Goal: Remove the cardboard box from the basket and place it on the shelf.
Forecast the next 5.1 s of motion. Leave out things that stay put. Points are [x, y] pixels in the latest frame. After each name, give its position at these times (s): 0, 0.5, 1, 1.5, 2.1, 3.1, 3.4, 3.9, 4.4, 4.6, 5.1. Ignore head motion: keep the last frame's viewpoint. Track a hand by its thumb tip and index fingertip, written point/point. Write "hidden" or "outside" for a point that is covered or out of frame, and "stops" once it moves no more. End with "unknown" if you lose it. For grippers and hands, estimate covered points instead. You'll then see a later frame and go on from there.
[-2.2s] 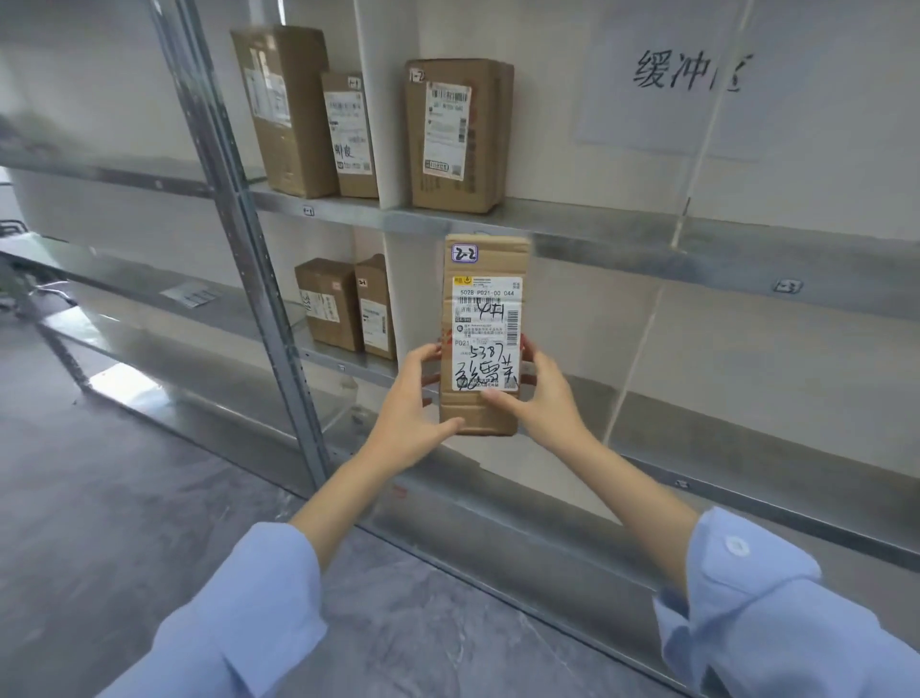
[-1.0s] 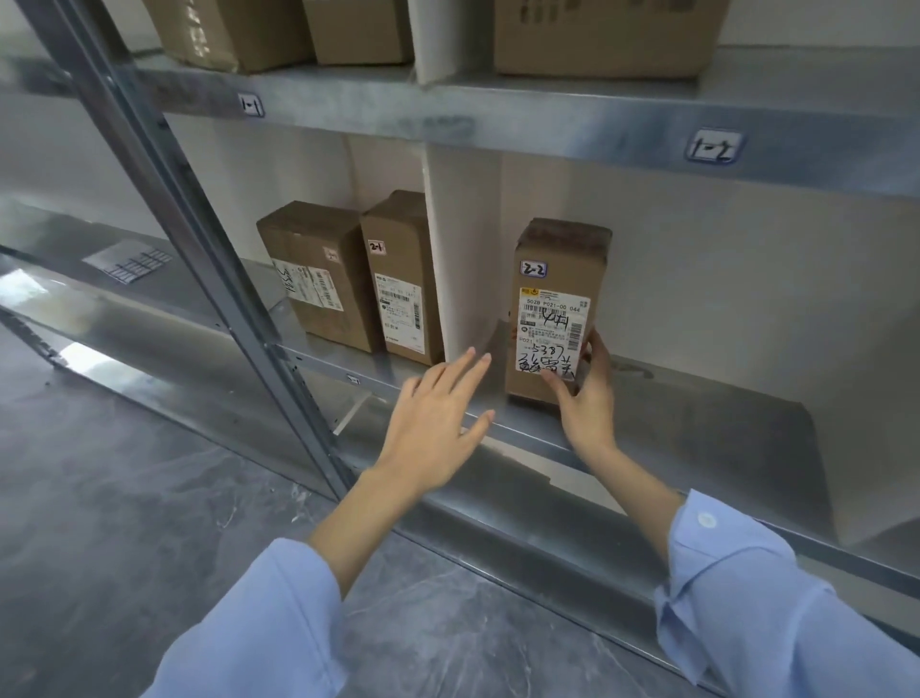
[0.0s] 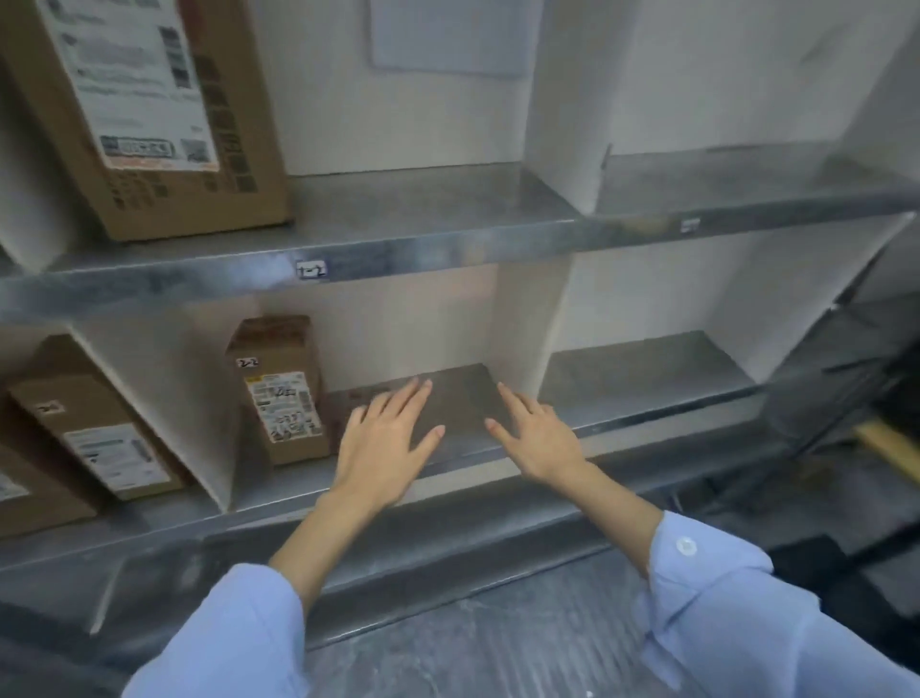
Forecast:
left hand: [443, 425]/[428, 381] outside outside outside outside outside outside outside outside outside outside
right hand: [489, 417]/[502, 380] outside outside outside outside outside outside outside outside outside outside

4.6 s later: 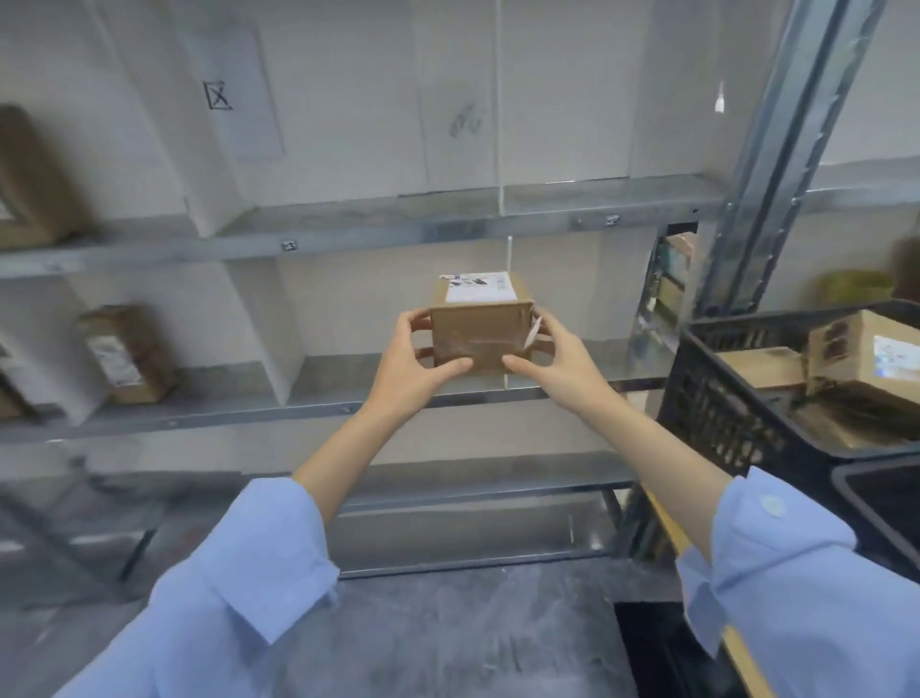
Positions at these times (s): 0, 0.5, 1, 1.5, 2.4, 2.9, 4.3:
small cardboard box labeled 2-3: [482, 322] [268, 311] [63, 327] [16, 331] [277, 311] [308, 332] [289, 334]
left hand: [470, 362]/[435, 317] [276, 381]/[237, 323] [83, 396]/[25, 329] [47, 398]/outside [250, 359]/[242, 328] [271, 375]/[266, 356] [330, 373]/[331, 342]
right hand: [501, 360]/[525, 305] [302, 369]/[330, 310] [94, 381]/[148, 306] [58, 363]/[99, 308] [307, 344]/[328, 304] [329, 368]/[346, 334] [382, 386]/[406, 360]

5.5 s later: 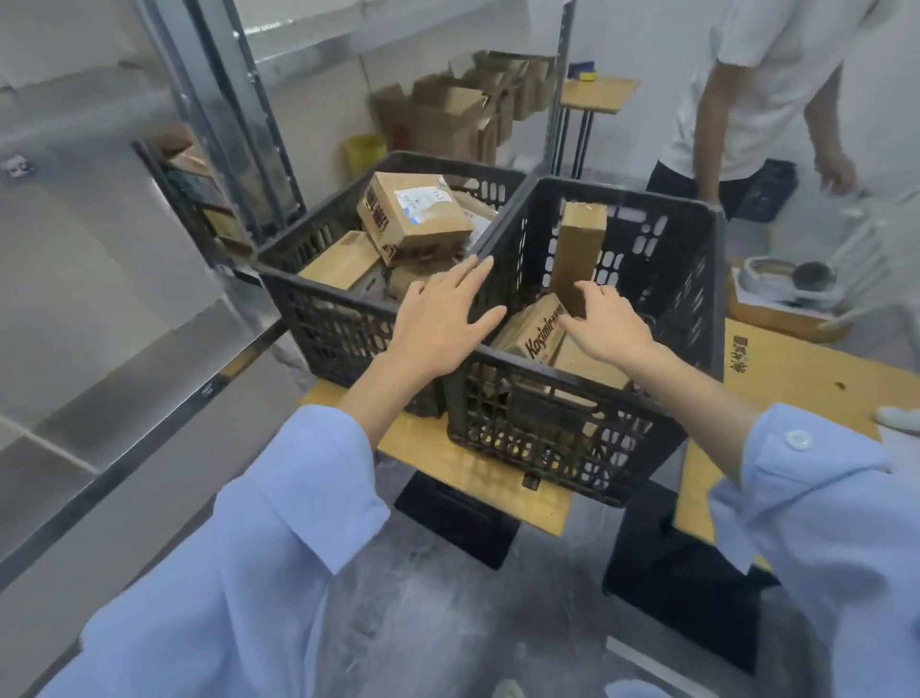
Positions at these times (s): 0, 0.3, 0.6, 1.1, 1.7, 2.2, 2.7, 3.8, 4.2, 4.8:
cardboard box with printed tape labeled 2-4: [532, 335] [532, 335] [528, 327] [536, 320] [540, 326] [555, 314] [558, 240] outside outside hidden
left hand: [501, 301]/[487, 251] [540, 294]/[535, 250] [533, 308]/[534, 269] [532, 326]/[532, 282] [532, 361]/[513, 327] [539, 342]/[521, 301] [545, 304]/[509, 240] [17, 503]/outside outside unknown
right hand: [561, 310]/[578, 280] [561, 329]/[577, 303] [516, 349]/[534, 313] [544, 356]/[551, 324] [557, 358]/[567, 329] [569, 342]/[581, 295] [582, 305]/[601, 226] [63, 451]/[77, 325] outside unknown

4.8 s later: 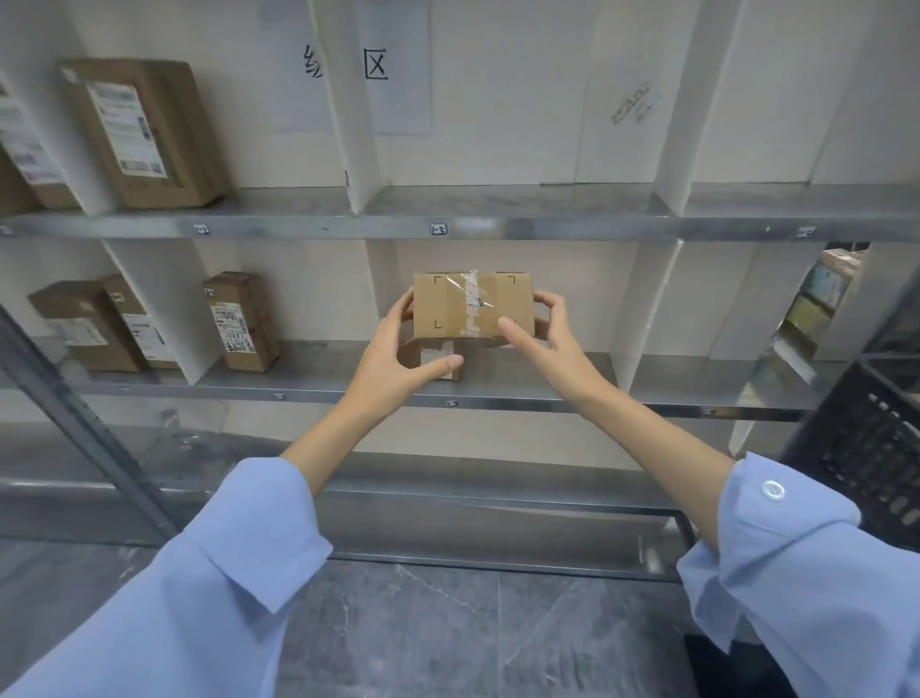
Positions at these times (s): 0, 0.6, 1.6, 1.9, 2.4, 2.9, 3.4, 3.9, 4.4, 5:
cardboard box with printed tape labeled 2-4: [473, 307] [374, 289] [451, 282] [613, 296] [785, 327] [776, 330] [768, 339] stops
left hand: [460, 356]/[421, 291] [357, 374]/[313, 297] [442, 375]/[398, 290] [584, 360]/[556, 295] [741, 380]/[721, 320] [714, 375]/[707, 335] [714, 373]/[714, 339] [718, 372]/[717, 340] [725, 363]/[720, 332] outside
right hand: [498, 327]/[523, 295] [392, 379]/[426, 282] [465, 352]/[504, 271] [618, 343]/[653, 286] [779, 371]/[824, 324] [773, 373]/[818, 329] [765, 372]/[807, 348] [774, 371]/[800, 349] [776, 381]/[800, 377] outside

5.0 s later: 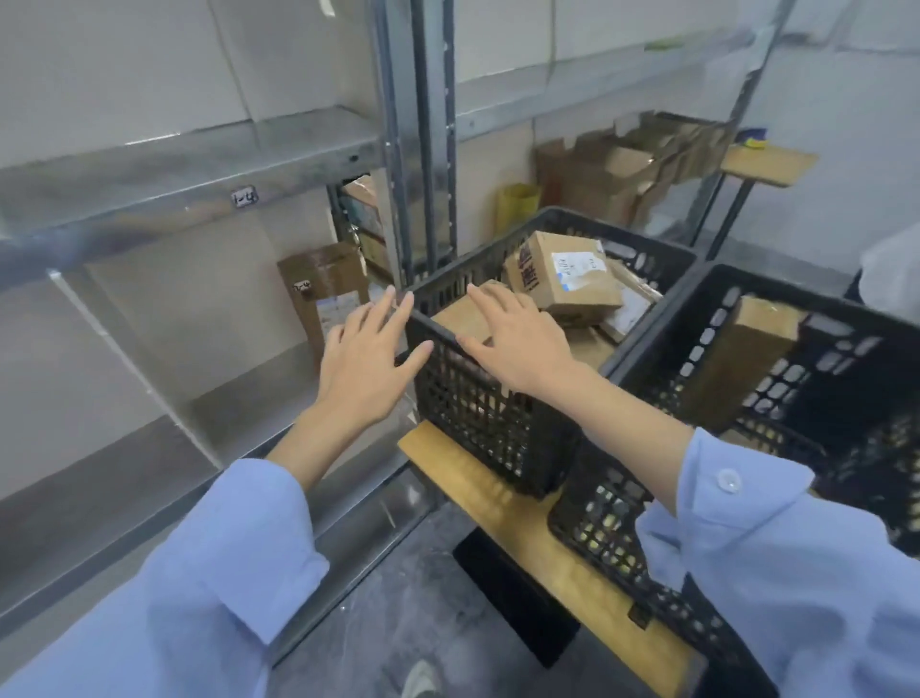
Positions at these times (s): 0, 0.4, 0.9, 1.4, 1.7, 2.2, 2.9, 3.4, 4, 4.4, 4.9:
long cardboard box labeled 1-3: [740, 363] [740, 363] [740, 363] [747, 345] [746, 346] [764, 337] [719, 309] [444, 327] outside outside outside
left hand: [426, 337]/[407, 289] [676, 367]/[667, 305] [765, 360]/[747, 311] [759, 322]/[734, 295] [761, 321]/[739, 301] [765, 340]/[750, 299] [720, 327]/[683, 284] [451, 357]/[399, 311] outside outside unknown
right hand: [458, 326]/[472, 277] [709, 369]/[733, 323] [802, 381]/[833, 355] [775, 324]/[800, 320] [780, 317]/[795, 323] [783, 335]/[810, 324] [736, 345]/[777, 280] [469, 409]/[479, 302] outside outside outside

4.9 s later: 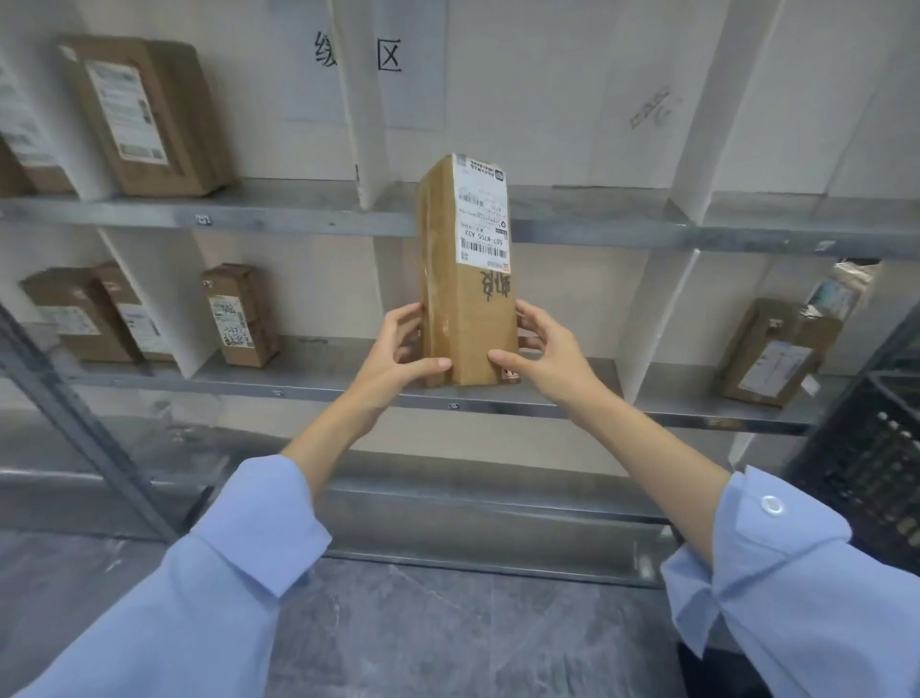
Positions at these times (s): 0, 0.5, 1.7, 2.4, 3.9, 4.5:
long cardboard box labeled 1-3: [467, 271] [449, 279] [361, 325] [125, 336] [120, 252] [198, 231]
left hand: [452, 362]/[426, 309] [416, 362]/[398, 321] [278, 358]/[237, 322] [11, 379]/outside [110, 277]/[50, 224] [200, 288]/[151, 219]
right hand: [487, 353]/[507, 301] [491, 325]/[498, 269] [406, 337]/[448, 277] [256, 363]/[247, 297] [186, 329]/[174, 256] [224, 293]/[251, 248]

